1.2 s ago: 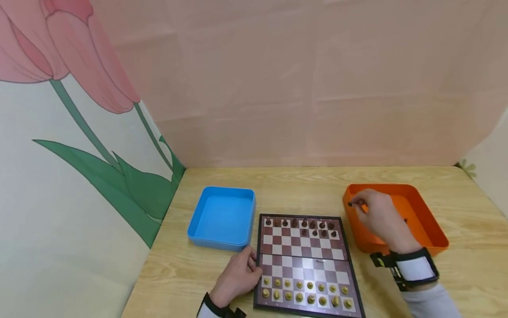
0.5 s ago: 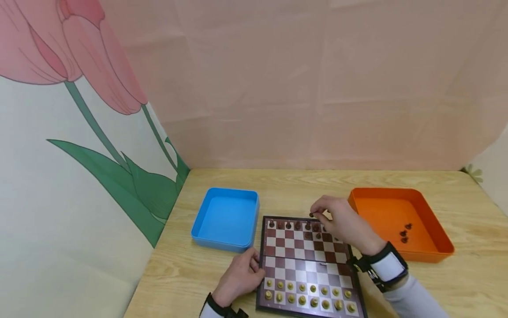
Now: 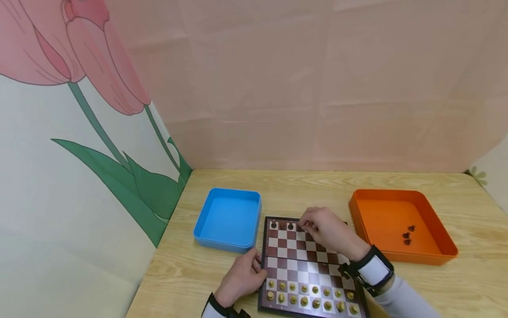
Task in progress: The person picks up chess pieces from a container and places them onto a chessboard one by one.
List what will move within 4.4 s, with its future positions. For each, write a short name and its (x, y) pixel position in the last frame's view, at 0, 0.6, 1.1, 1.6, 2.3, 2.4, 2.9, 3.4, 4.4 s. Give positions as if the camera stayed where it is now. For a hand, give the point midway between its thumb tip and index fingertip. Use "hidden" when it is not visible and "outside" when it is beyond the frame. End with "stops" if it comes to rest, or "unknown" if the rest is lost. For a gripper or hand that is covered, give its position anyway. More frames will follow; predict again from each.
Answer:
dark chess pawn: (299, 225) (300, 235) stops
right hand: (314, 229) (311, 235) (312, 237) (311, 236) (340, 225) (347, 222) (379, 218) (409, 225) (421, 234)

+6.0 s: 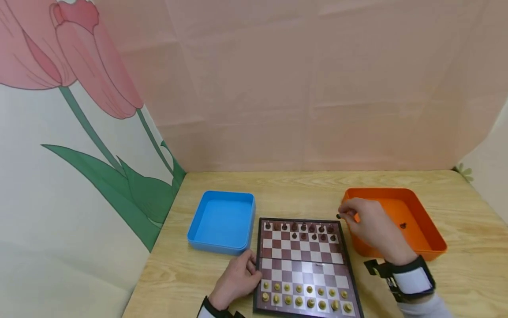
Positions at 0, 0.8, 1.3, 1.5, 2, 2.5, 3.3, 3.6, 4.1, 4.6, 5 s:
dark chess pawn: (339, 216) (294, 224) (286, 232) stops
right hand: (353, 217) (309, 228) (299, 232) (298, 234) (297, 235) (301, 232) (348, 216) (366, 214) (403, 216) (415, 226) (419, 228)

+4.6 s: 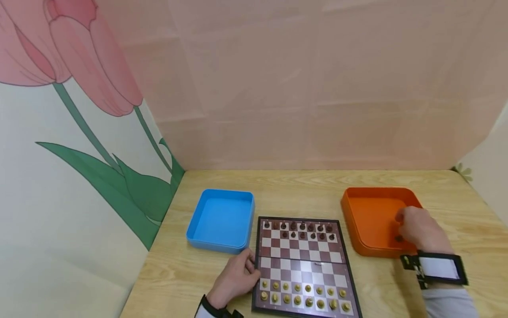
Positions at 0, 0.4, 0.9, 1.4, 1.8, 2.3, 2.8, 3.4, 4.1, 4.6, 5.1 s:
dark chess pawn: hidden hidden (398, 223) (378, 213) (349, 211) (307, 215) (284, 224) (276, 232) stops
right hand: (414, 226) (418, 228) (414, 222) (392, 214) (362, 212) (320, 215) (296, 225) (288, 231) (288, 233) (304, 228) (343, 218)

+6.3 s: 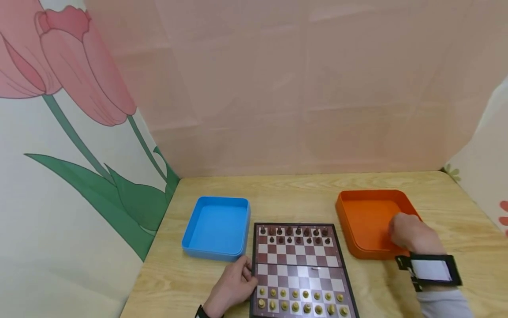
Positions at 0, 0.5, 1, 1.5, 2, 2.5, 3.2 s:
dark chess pawn: hidden hidden (386, 228) (370, 216) (330, 218) (294, 220) (265, 233)

